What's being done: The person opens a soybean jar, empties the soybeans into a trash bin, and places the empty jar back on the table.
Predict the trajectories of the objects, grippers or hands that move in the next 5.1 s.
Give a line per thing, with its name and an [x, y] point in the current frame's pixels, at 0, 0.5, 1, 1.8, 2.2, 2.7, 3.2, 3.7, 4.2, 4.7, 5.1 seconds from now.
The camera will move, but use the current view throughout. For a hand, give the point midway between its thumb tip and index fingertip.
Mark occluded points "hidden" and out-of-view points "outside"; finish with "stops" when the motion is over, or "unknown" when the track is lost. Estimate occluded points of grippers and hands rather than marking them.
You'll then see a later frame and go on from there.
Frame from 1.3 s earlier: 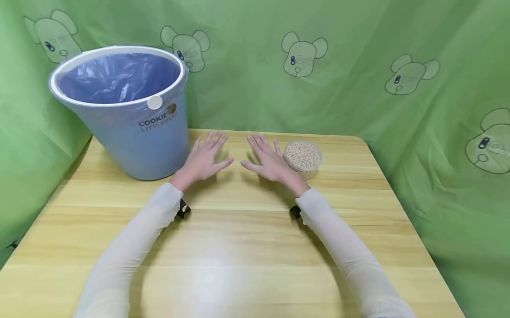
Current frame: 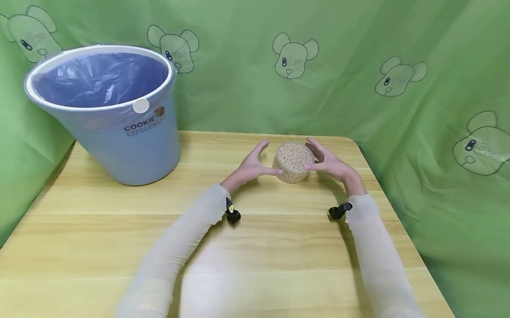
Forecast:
clear plastic soybean jar: [292, 164] [293, 163] [290, 164] [259, 126] [247, 117] [245, 112] [249, 118] [237, 128] [240, 120] [233, 126] [238, 121]
round translucent jar lid: [294, 157] [294, 157] [291, 158] [261, 119] [248, 109] [247, 106] [250, 112] [237, 122] [239, 114] [233, 119] [237, 115]
left hand: [288, 154] [297, 161] [294, 161] [261, 122] [248, 115] [247, 114] [250, 116] [249, 119] [248, 112] [242, 116] [246, 111]
right hand: [318, 152] [311, 162] [309, 162] [281, 126] [271, 120] [266, 120] [264, 122] [251, 130] [254, 125] [248, 128] [251, 124]

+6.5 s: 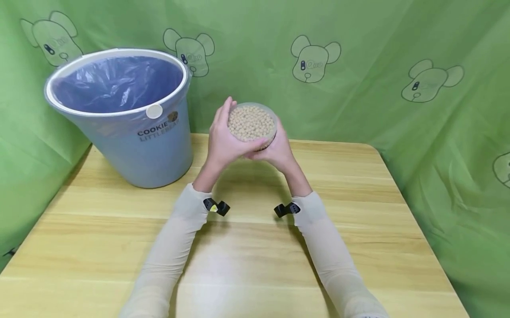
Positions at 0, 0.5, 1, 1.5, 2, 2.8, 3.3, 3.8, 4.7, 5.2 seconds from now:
clear plastic soybean jar: [252, 129] [252, 128] [252, 129] [257, 127] [268, 123] [278, 119] [279, 119] [275, 120] stops
round translucent jar lid: [252, 122] [252, 120] [246, 114] [225, 107] [222, 109] [231, 135] [231, 155] [230, 157] stops
left hand: [261, 118] [260, 117] [253, 112] [233, 106] [230, 107] [243, 131] [245, 147] [243, 155] [248, 138] [216, 95]
right hand: [266, 132] [267, 132] [266, 132] [273, 128] [283, 123] [292, 120] stops

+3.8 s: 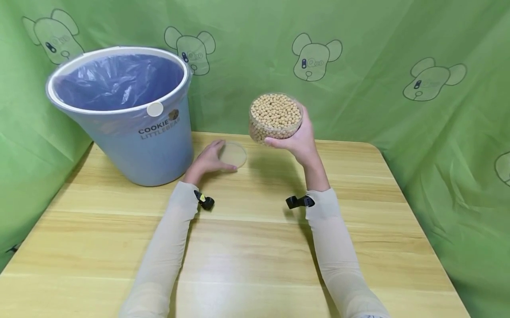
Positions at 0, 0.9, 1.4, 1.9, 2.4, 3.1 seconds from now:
clear plastic soybean jar: [276, 118] [273, 121] [274, 120] [272, 114] [257, 82] [219, 63]
left hand: [243, 154] [249, 136] [216, 93] [172, 101] stops
right hand: [290, 120] [288, 121] [291, 121] [287, 115] [272, 81] [235, 61]

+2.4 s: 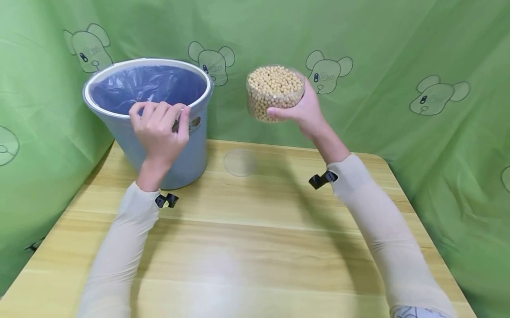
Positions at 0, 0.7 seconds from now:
clear plastic soybean jar: [275, 93] [241, 74]
right hand: [289, 92] [256, 73]

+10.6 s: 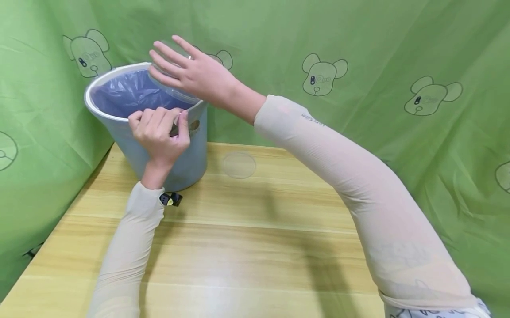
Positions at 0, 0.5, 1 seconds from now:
clear plastic soybean jar: [177, 81] [179, 77] [184, 70]
right hand: [187, 74] [194, 64] [201, 54]

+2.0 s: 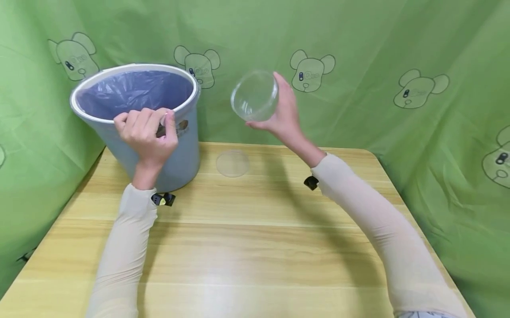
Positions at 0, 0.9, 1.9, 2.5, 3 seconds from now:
clear plastic soybean jar: [256, 97] [275, 151] [272, 157] stops
right hand: [271, 100] [290, 146] [288, 156] [289, 159] [288, 160]

